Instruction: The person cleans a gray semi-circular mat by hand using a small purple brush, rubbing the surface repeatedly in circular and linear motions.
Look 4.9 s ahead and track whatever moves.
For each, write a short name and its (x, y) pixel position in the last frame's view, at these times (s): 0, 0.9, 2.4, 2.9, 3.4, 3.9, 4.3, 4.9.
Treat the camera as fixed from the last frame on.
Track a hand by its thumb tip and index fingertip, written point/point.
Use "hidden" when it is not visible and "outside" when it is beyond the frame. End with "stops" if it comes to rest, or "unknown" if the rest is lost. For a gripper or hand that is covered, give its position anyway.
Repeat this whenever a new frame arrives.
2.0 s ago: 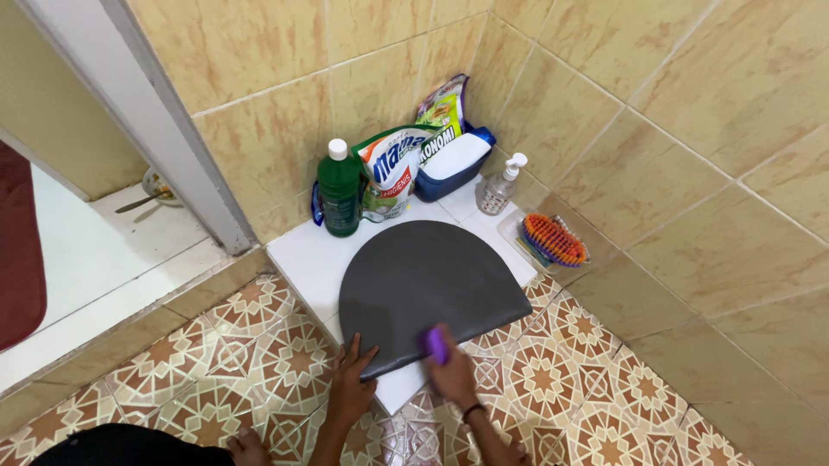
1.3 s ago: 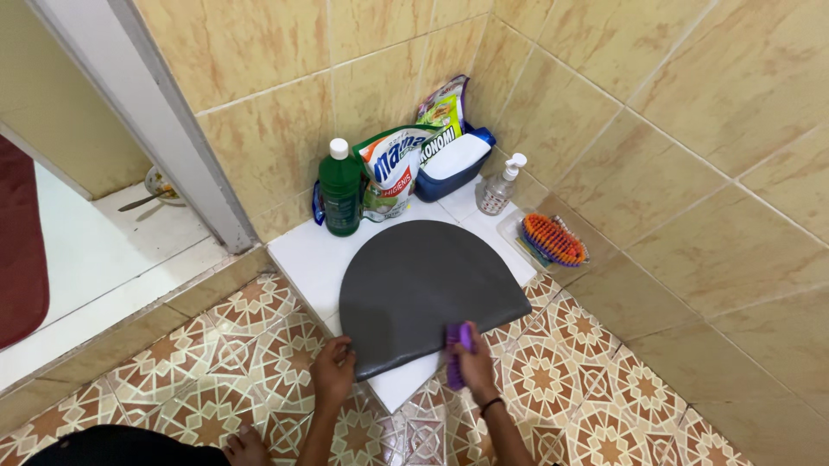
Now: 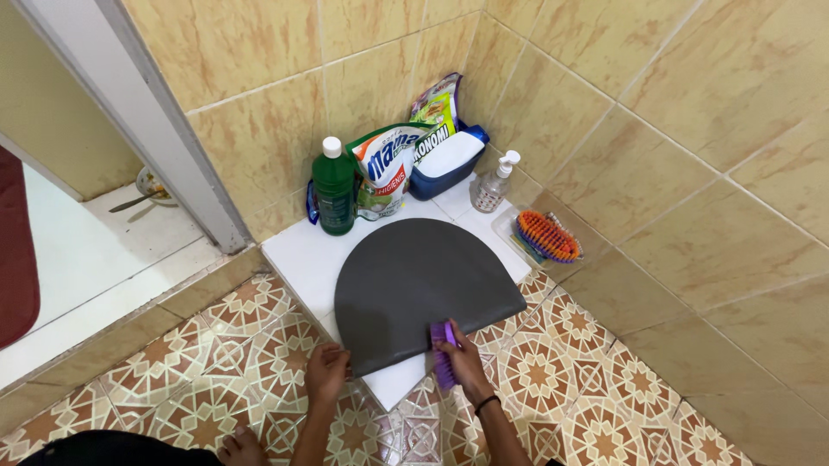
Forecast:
purple scrub brush: (443, 352) (411, 367) (394, 378) (421, 363) (452, 354) (395, 375) (438, 355) (432, 354)
left hand: (347, 352)/(340, 346) (362, 356)/(352, 343) stops
right hand: (439, 346)/(450, 320) (413, 358)/(426, 334) (398, 371)/(403, 339) (425, 356)/(430, 331) (449, 346)/(458, 325) (395, 368)/(400, 338) (437, 347)/(449, 322) (429, 348)/(439, 323)

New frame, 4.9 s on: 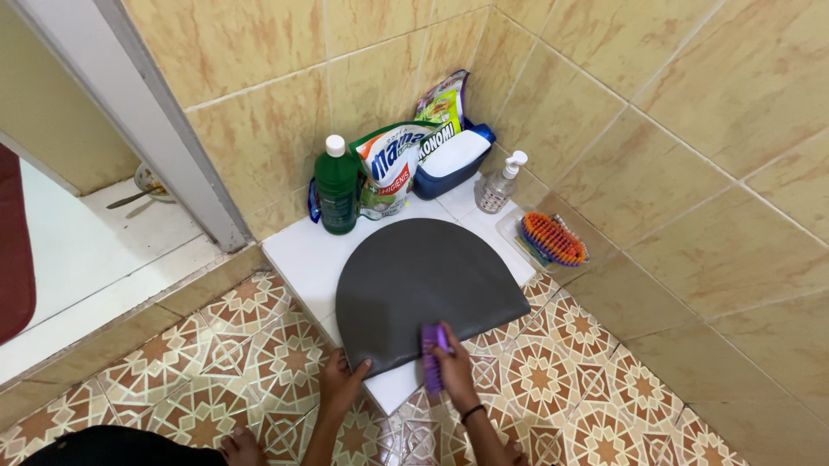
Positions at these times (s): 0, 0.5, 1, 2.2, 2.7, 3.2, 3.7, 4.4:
purple scrub brush: (434, 356) (398, 379) (449, 354) (399, 378) (425, 365) (448, 359) (416, 368) (415, 367)
left hand: (367, 362)/(356, 350) (371, 363)/(355, 354) (373, 364)/(356, 354) (369, 368)/(354, 351) (373, 366)/(359, 349) (377, 369)/(358, 353) (375, 369)/(356, 354) (347, 346)/(352, 348)
right hand: (431, 350)/(441, 324) (398, 372)/(404, 339) (446, 347)/(458, 323) (402, 371)/(406, 338) (425, 358)/(435, 332) (447, 350)/(457, 327) (417, 362)/(423, 334) (417, 361)/(422, 336)

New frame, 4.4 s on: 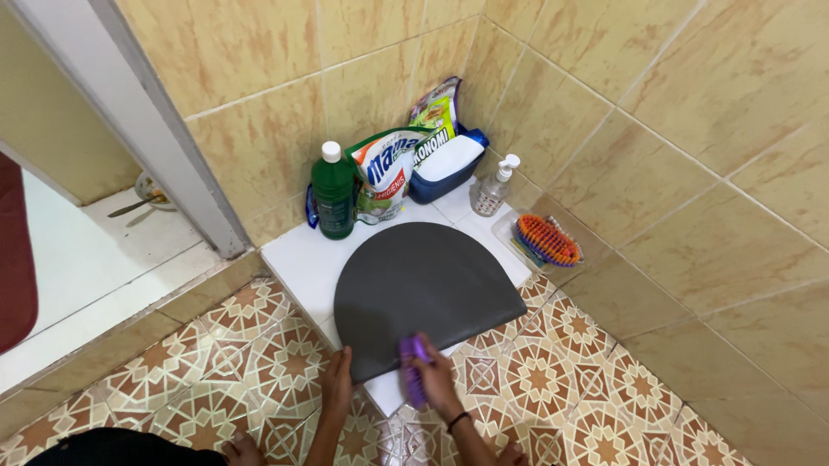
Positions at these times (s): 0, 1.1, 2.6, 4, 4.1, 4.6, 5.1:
purple scrub brush: (413, 368) (379, 395) (428, 356) (423, 364) (399, 374) (450, 353) (398, 374)
left hand: (346, 348)/(351, 350) (353, 357)/(353, 359) (370, 382)/(368, 375) (361, 360)/(337, 338) (359, 360)/(336, 337) (359, 364)/(345, 340) (360, 363)/(350, 339)
right hand: (415, 362)/(419, 337) (384, 386)/(384, 355) (424, 348)/(439, 323) (419, 360)/(431, 331) (397, 372)/(405, 339) (447, 344)/(462, 320) (394, 371)/(401, 337)

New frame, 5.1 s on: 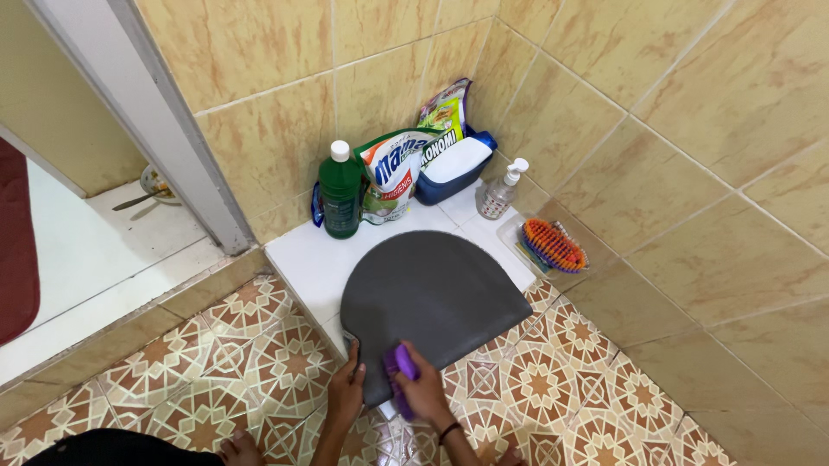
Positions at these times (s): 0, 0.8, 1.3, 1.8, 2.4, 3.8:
purple scrub brush: (402, 378) (401, 373) (447, 356) (455, 361) (448, 360) (446, 354)
left hand: (363, 366)/(354, 341) (361, 365)/(347, 339) (359, 365)/(344, 340) (363, 363)/(343, 352) (363, 364)/(352, 353) (370, 366)/(358, 372)
right hand: (398, 375)/(406, 340) (396, 374)/(406, 341) (442, 352)/(458, 329) (448, 353)/(466, 331) (442, 355)/(459, 333) (440, 353)/(460, 328)

